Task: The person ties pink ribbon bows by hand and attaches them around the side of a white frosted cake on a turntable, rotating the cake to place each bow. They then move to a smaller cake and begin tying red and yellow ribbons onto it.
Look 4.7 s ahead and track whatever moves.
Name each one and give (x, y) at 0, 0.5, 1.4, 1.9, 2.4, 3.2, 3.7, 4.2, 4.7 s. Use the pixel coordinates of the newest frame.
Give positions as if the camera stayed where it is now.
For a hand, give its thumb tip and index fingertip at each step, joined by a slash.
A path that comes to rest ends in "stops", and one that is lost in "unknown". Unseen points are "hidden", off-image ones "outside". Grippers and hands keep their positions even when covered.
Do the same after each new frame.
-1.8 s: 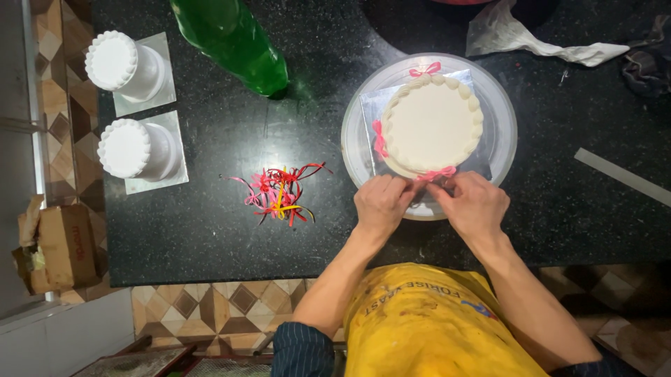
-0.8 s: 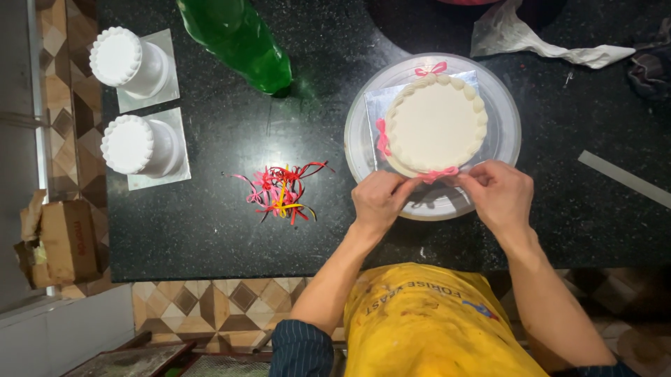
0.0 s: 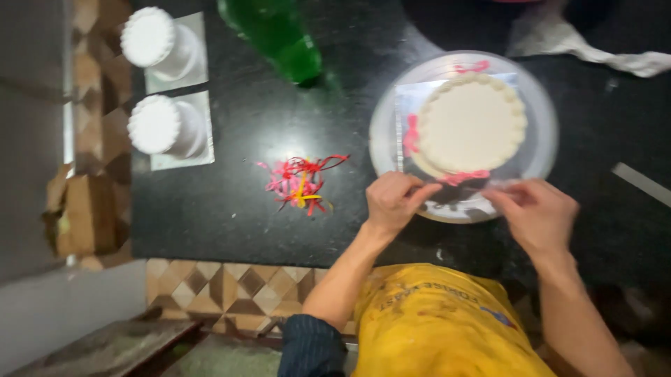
pink ribbon bow: hidden (270, 198) (262, 212) (351, 252) (381, 240) (386, 222) (388, 227) (389, 229) (386, 232)
left hand: (433, 185)/(418, 186) (258, 200)/(254, 194) (253, 217)/(243, 218) (345, 261)/(341, 256) (372, 246)/(369, 225) (379, 227)/(380, 222) (385, 229)/(385, 223) (385, 227)/(388, 223) (379, 222)/(382, 219)
right hand: (487, 193)/(505, 188) (463, 235)/(474, 237) (401, 258)/(408, 253) (358, 267)/(356, 243) (385, 252)/(387, 241) (392, 231)/(390, 232) (394, 237)/(392, 237) (395, 237)/(393, 238) (399, 236)/(398, 237)

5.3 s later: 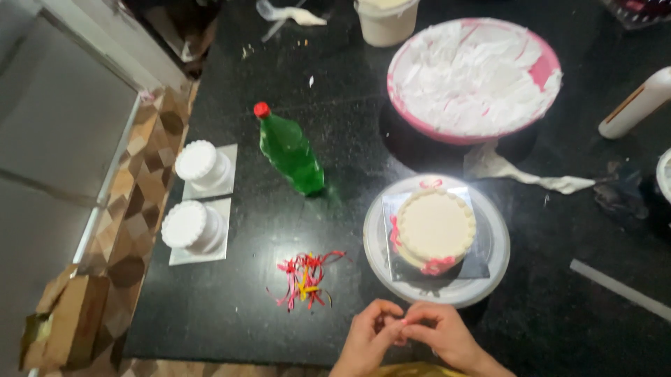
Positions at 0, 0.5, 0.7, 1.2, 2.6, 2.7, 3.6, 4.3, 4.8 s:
pink ribbon bow: (403, 323) (417, 322) (421, 321) (419, 326) (428, 334) (429, 335) (428, 323) (428, 345) (440, 337)
left hand: (399, 323)/(400, 316) (411, 329)/(409, 317) (411, 324)/(412, 320) (409, 324)/(411, 325) (425, 337)/(422, 324) (425, 336)/(421, 327) (416, 319)/(417, 318) (421, 348)/(421, 344) (438, 345)/(438, 336)
right hand: (407, 330)/(406, 328) (430, 320)/(426, 315) (427, 321)/(422, 313) (431, 323)/(430, 323) (426, 340)/(428, 340) (424, 341)/(427, 340) (440, 326)/(435, 323) (438, 349)/(431, 347) (441, 350)/(445, 341)

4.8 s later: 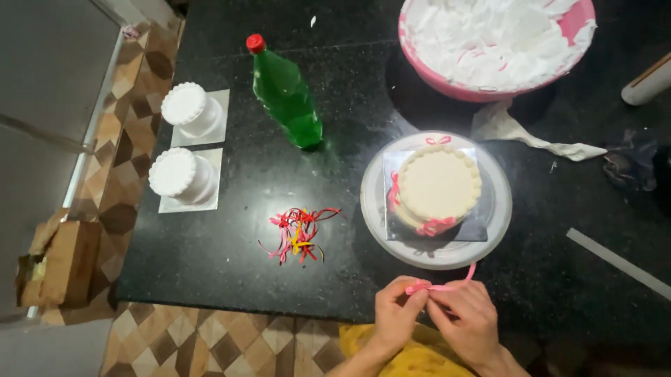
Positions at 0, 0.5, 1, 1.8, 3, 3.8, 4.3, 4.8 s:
pink ribbon bow: (428, 287) (441, 283) (472, 277) (467, 270) (440, 230) (446, 224) stops
left hand: (425, 294)/(425, 286) (437, 290)/(438, 288) (401, 261)/(407, 257) (382, 251)/(376, 238) (424, 243)/(421, 240) (431, 245)/(426, 238) stops
right hand: (428, 299)/(433, 291) (448, 292)/(447, 280) (489, 285)/(490, 275) (474, 276)/(473, 270) (445, 235)/(447, 230) (451, 229)/(458, 227) (456, 239)/(462, 235) (459, 238)/(463, 232)

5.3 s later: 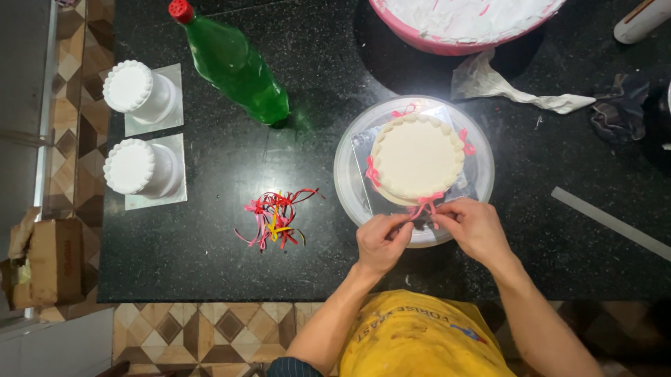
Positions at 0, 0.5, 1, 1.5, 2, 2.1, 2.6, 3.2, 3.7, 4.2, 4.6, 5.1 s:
pink ribbon bow: (428, 200) (428, 200) (426, 200) (456, 245) (434, 238) (433, 242) (437, 228) (425, 199) stops
left hand: (409, 224)/(406, 217) (409, 222)/(406, 217) (411, 224)/(407, 220) (412, 242)/(409, 229) (432, 256)/(429, 250) (432, 257)/(429, 252) (435, 252)/(430, 245) (420, 223)/(415, 220) (417, 222)/(411, 216) stops
right hand: (436, 217)/(438, 210) (431, 209)/(438, 205) (430, 213)/(437, 207) (451, 255)/(448, 252) (444, 257)/(439, 240) (445, 254)/(439, 241) (443, 233)/(442, 227) (429, 205)/(432, 199) (445, 200)/(453, 194) (436, 206)/(441, 202) (436, 209)/(442, 203) (436, 210)/(448, 211)

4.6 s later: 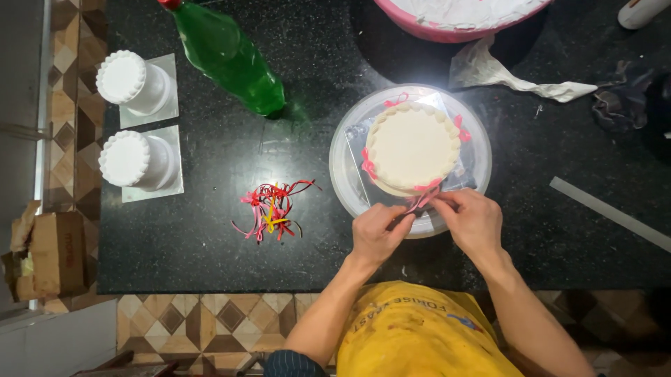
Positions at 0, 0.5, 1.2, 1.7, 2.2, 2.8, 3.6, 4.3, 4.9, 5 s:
left hand: (411, 216)/(404, 209) (413, 217)/(404, 209) (411, 214)/(402, 210) (409, 212)/(402, 209) (407, 207)/(400, 211) stops
right hand: (433, 200)/(439, 194) (433, 201)/(445, 202) (432, 201)/(444, 201) (437, 198)/(444, 195) (434, 200)/(444, 199) (410, 219)/(415, 214) (420, 214)/(423, 211) (423, 216)/(420, 203) (429, 214)/(432, 205) (437, 207)/(443, 202)

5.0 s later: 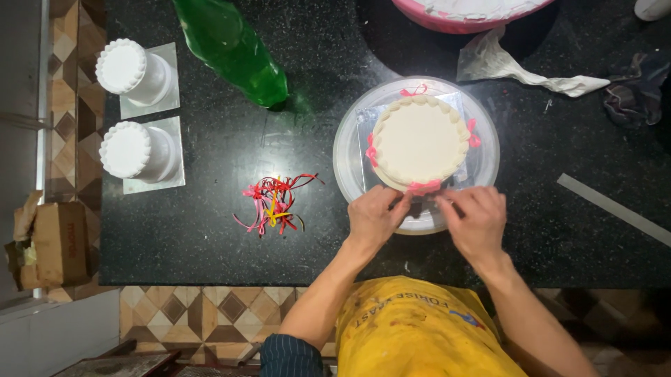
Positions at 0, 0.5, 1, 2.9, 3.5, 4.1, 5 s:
cream frosted cake on silver board: (420, 140) (420, 140) (422, 142) (149, 264) (154, 274) (158, 254) (158, 254)
pink ribbon bow: (424, 188) (425, 188) (182, 264) stops
small white cake on silver board: (137, 151) (137, 151) (137, 151) (137, 151) (137, 151) (137, 151) (154, 158)
left hand: (409, 195)/(400, 197) (408, 194)/(398, 195) (375, 196)/(365, 196) (162, 315)/(162, 290) (183, 323)/(189, 296) (127, 348)/(133, 343) (124, 193)/(125, 189)
right hand: (438, 201)/(444, 195) (445, 189)/(454, 186) (475, 188)/(485, 180) unknown

